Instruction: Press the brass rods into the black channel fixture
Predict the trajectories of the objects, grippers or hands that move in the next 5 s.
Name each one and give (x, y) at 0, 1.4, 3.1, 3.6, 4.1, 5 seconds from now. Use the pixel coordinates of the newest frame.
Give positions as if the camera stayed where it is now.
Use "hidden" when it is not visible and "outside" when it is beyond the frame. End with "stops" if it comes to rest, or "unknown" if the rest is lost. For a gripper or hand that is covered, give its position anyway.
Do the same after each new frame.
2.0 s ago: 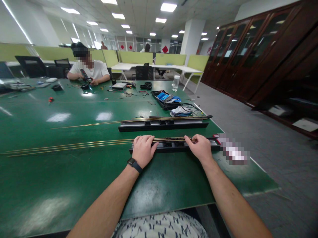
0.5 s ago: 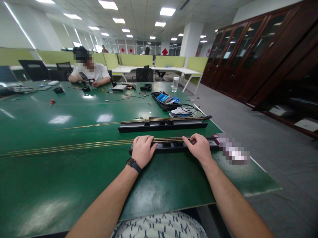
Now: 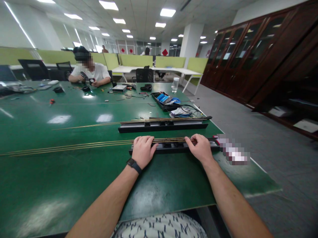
bundle of thin brass rods: (119, 142) (120, 142) (164, 136) (166, 135) (144, 135) (120, 142)

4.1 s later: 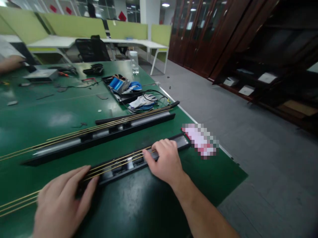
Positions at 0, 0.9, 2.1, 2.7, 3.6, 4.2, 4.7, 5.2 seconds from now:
bundle of thin brass rods: (27, 200) outside outside outside outside outside stops

